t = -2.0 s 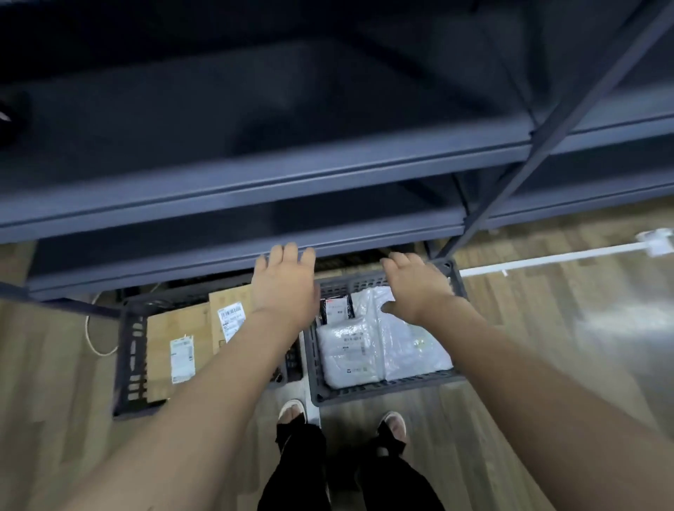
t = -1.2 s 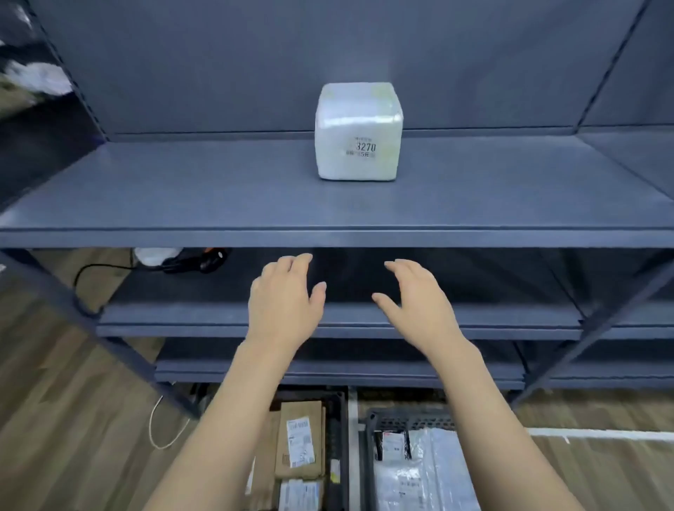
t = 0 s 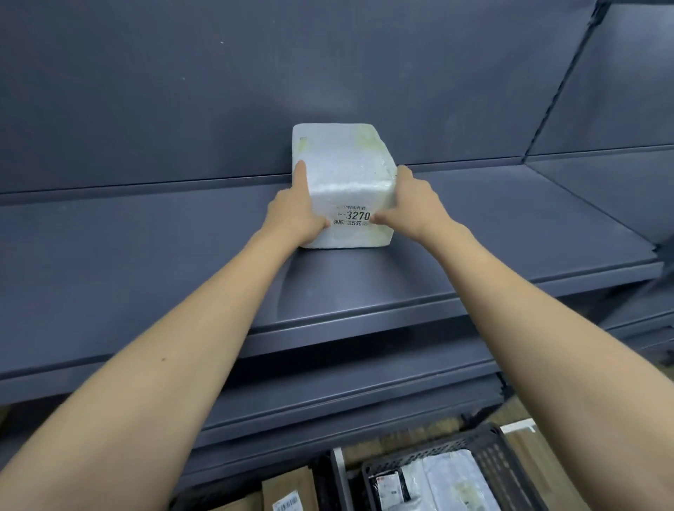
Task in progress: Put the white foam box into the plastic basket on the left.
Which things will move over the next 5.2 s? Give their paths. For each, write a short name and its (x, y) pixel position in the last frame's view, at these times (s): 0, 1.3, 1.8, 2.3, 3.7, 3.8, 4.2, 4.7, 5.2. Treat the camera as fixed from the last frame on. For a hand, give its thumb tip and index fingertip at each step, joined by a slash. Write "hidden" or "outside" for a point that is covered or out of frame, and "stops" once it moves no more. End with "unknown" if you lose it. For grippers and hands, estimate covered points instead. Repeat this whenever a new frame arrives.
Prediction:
white foam box: (343, 184) outside outside outside hidden outside outside outside outside
left hand: (328, 220)/(301, 159) outside/(383, 414) outside/(427, 444) outside/(399, 434) outside/(512, 431) outside/(523, 458) outside/(466, 444) outside/(443, 449) outside/(423, 410)
right hand: (374, 217)/(391, 188) (532, 502)/(529, 391) outside/(592, 461) outside/(595, 460) (543, 494)/(561, 441) (543, 500)/(546, 433) outside/(600, 339) (574, 510)/(537, 337) outside/(556, 420)

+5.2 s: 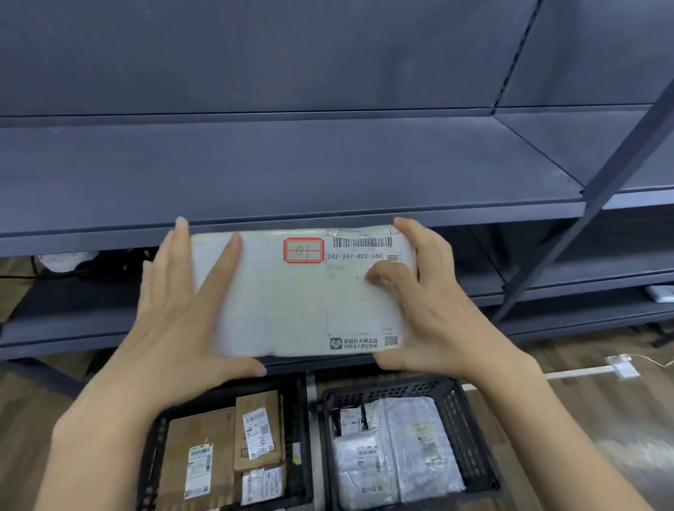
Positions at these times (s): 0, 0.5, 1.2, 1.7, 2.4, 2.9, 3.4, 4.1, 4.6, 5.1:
white foam box: (303, 292) (302, 303) (262, 329) (192, 421) outside outside (175, 465) (192, 434) (193, 416) (186, 416)
left hand: (274, 383)/(238, 230) (281, 370)/(280, 251) (261, 389)/(253, 297) (173, 494)/(184, 406) outside/(219, 492) outside (176, 507)/(164, 457) (187, 467)/(180, 425) (175, 451)/(185, 403) (179, 453)/(176, 418)
right hand: (372, 346)/(369, 270) (368, 353)/(368, 269) (318, 379)/(331, 256) (236, 456)/(243, 354) outside/(261, 448) outside/(255, 462) (214, 468)/(198, 416) (222, 441)/(223, 399) (212, 431)/(221, 398) (210, 429)/(209, 406)

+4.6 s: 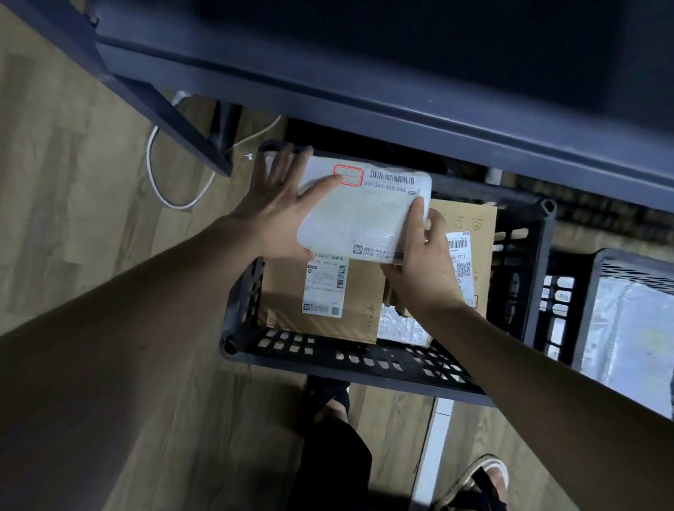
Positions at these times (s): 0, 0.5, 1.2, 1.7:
white foam box: (348, 208) (338, 204) stops
left hand: (304, 258)/(329, 172) (315, 265)/(314, 199) (322, 291)/(318, 223) (323, 237)/(328, 173)
right hand: (387, 253)/(419, 194) (392, 252)/(393, 201) (404, 289)/(391, 233) (401, 250)/(397, 193)

